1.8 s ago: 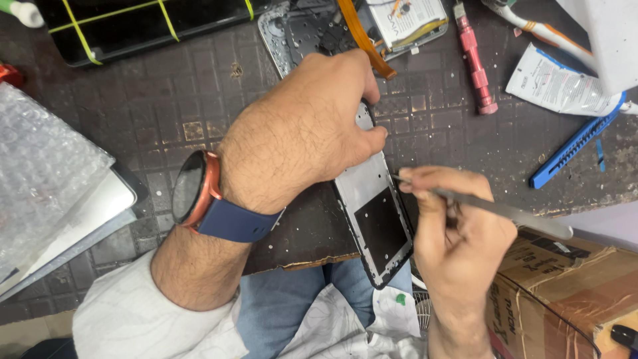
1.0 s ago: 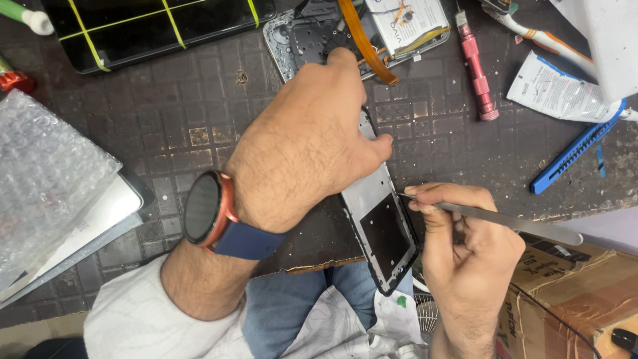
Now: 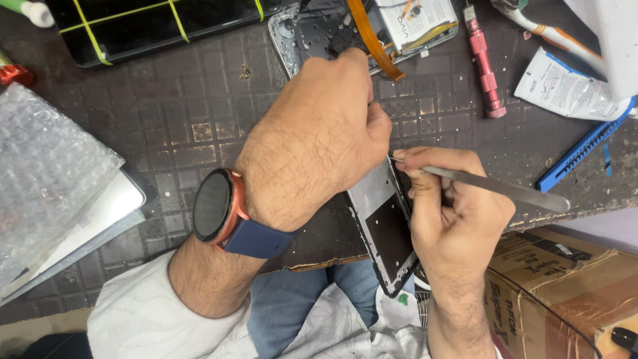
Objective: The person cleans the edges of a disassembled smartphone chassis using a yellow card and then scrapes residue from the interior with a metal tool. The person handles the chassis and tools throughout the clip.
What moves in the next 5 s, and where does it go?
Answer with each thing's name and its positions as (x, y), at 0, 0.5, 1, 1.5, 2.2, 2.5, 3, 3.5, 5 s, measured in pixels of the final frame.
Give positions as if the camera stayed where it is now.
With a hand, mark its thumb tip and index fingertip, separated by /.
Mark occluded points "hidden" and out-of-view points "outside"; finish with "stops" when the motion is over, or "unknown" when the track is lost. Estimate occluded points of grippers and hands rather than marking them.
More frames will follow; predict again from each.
black and silver phone chassis frame: (377, 196) (377, 197) (378, 197) (375, 197) (374, 197) (373, 197) (373, 199) (364, 202) (365, 204)
long metal tweezers: (480, 182) (480, 184) (483, 183) (479, 186) (479, 188) (479, 186) (476, 135) (478, 128) (516, 109)
left hand: (372, 112)/(352, 103) (368, 108)/(353, 99) (369, 110)/(350, 99) (368, 109)/(352, 99) (370, 109)/(353, 98) (369, 108)/(351, 97) (369, 109)/(353, 99) (369, 114)/(359, 113) (372, 137)/(362, 97)
right hand: (416, 160)/(418, 163) (417, 157)/(420, 158) (416, 158)/(421, 162) (412, 154)/(418, 157) (412, 155)/(417, 162) (412, 156)/(418, 158) (410, 136)/(409, 132) (408, 142)/(407, 133) (456, 114)/(435, 103)

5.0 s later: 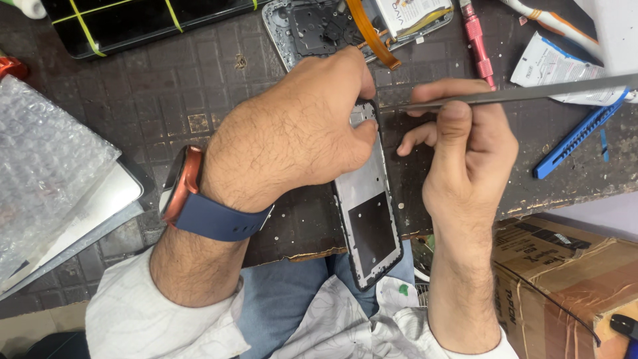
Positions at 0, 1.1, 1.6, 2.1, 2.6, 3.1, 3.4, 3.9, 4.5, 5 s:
long metal tweezers: (513, 95) (465, 122) (470, 97) (471, 82) (428, 60) (460, 70) (469, 88) (481, 129) (492, 163) (482, 179)
right hand: (453, 101)/(432, 91) (415, 116)/(420, 109) (411, 102)/(415, 94) (405, 103)/(409, 95) (400, 89)/(396, 78) (402, 106)/(401, 97) (404, 126)/(403, 116) (406, 151)/(409, 140) (411, 157)/(416, 151) (409, 164)/(415, 155)

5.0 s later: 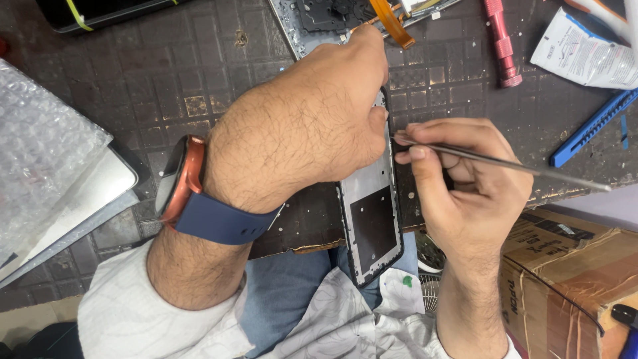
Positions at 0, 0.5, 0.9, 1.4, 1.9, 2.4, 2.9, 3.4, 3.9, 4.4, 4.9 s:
long metal tweezers: (500, 163) (446, 185) (460, 175) (461, 182) (454, 186) (456, 188) (453, 183) (463, 169) (471, 157) (486, 105) (484, 112)
left hand: (373, 115)/(366, 69) (372, 115)/(366, 69) (377, 110)/(372, 66) (374, 113)/(369, 70) (375, 113)/(368, 71) (375, 113)/(368, 71) (376, 112)/(368, 67) (371, 112)/(363, 70) (376, 116)/(357, 69) (371, 119)/(347, 72) (368, 116)/(338, 47)
right hand: (421, 147)/(428, 137) (402, 135)/(418, 142) (408, 129)/(421, 141) (407, 133)/(427, 145) (404, 137)/(423, 154) (404, 136)/(424, 153) (405, 129)/(426, 140) (410, 130)/(423, 134) (408, 113)/(417, 118) (402, 88)/(416, 89) (403, 90)/(418, 93)

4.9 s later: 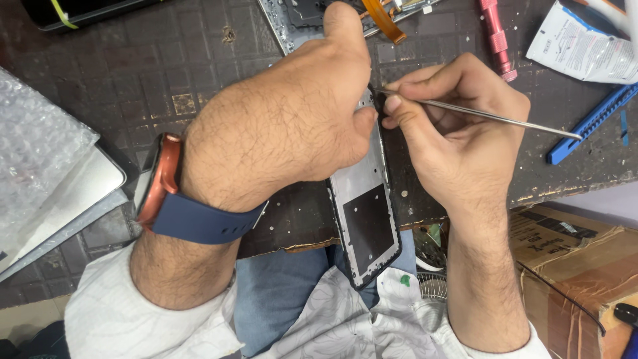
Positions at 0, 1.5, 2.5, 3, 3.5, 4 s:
black and silver phone chassis frame: (360, 185) (360, 183) (427, 53) (412, 60) (438, 98) (436, 100)
long metal tweezers: (477, 113) (539, 96) (590, 139) (558, 206) (532, 212) (539, 214)
left hand: (361, 118)/(329, 49) (375, 113)/(382, 43) (418, 118)/(443, 77) (435, 118)/(412, 53) (439, 161)/(454, 97) (439, 165)/(443, 110)
right hand: (395, 91)/(410, 94) (442, 74)/(470, 74) (542, 80)/(542, 76) (496, 168)/(489, 161) (482, 189)/(496, 188) (475, 191)/(494, 190)

